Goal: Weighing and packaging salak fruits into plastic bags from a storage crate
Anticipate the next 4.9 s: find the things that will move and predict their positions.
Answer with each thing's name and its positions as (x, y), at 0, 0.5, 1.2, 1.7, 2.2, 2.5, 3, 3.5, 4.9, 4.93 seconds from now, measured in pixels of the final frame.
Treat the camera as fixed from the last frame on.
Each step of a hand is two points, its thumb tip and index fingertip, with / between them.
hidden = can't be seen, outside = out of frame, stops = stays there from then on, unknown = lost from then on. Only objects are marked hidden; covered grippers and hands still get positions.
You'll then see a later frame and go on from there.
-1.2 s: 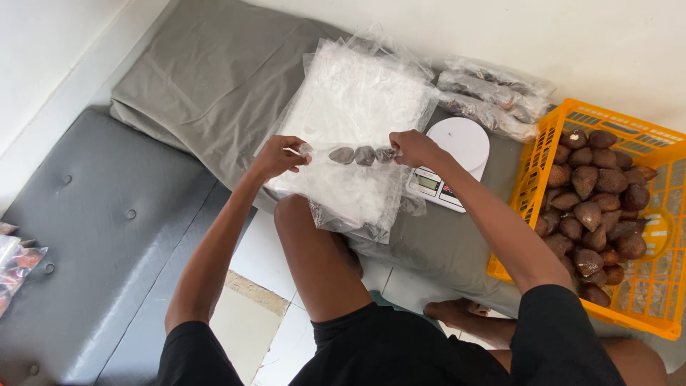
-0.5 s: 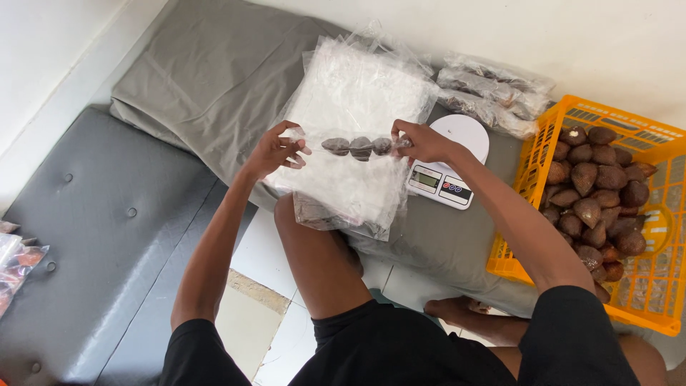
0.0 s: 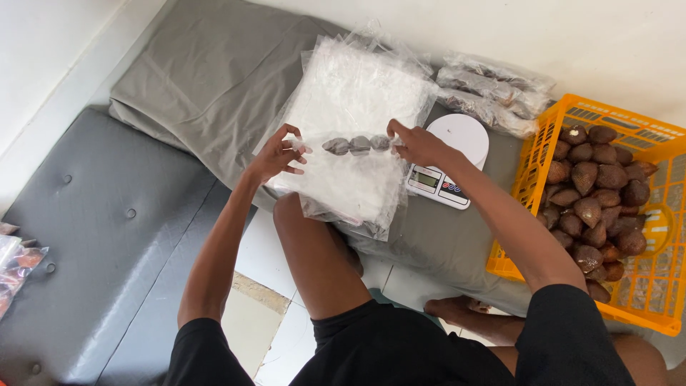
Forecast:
clear plastic bag of salak fruits: (354, 148) (355, 156) (358, 158) (360, 157) (360, 166) (360, 171) (359, 175) (361, 180) (433, 220) (434, 219)
left hand: (304, 150)/(301, 139) (302, 165)/(314, 160) (313, 162)/(318, 134) (314, 166)/(315, 155) (310, 177)/(315, 171) (325, 171)/(316, 180) (323, 185)/(326, 172) (325, 191)/(332, 171) (387, 225)/(378, 209) (387, 225)/(379, 209)
right hand: (397, 149)/(394, 139) (402, 159)/(397, 153) (398, 164)/(395, 150) (399, 166)/(400, 148) (399, 163)/(393, 155) (393, 171)/(402, 168) (392, 184)/(391, 163) (395, 187)/(390, 167) (456, 251)/(476, 230) (457, 251)/(477, 232)

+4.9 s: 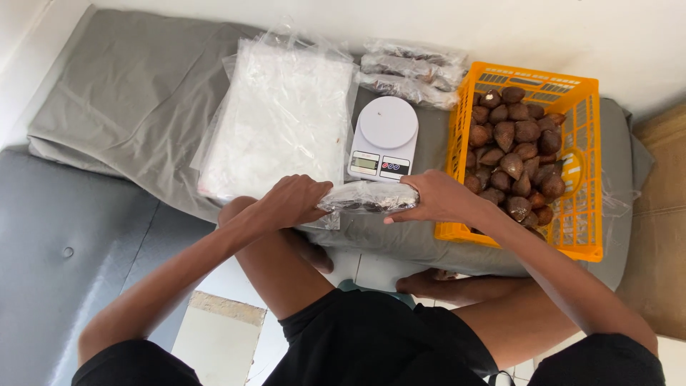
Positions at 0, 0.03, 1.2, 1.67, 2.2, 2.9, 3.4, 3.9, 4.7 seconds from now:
clear plastic bag of salak fruits: (368, 197) (369, 197) (396, 190) (400, 196) (400, 202) (399, 189) (403, 177) (405, 177) (417, 84)
left hand: (328, 211)/(317, 198) (327, 211)/(318, 197) (347, 194)/(372, 167) (345, 188)/(347, 184) (343, 198)/(348, 191) (347, 187)/(354, 178) (358, 180)/(371, 157) (359, 180)/(367, 164) (369, 95)/(379, 69)
right hand: (391, 221)/(408, 199) (392, 222)/(409, 201) (416, 204)/(421, 181) (419, 210)/(440, 195) (418, 217)/(442, 203) (410, 210)/(424, 202) (447, 170)/(431, 182) (448, 165)/(430, 186) (458, 97)/(458, 84)

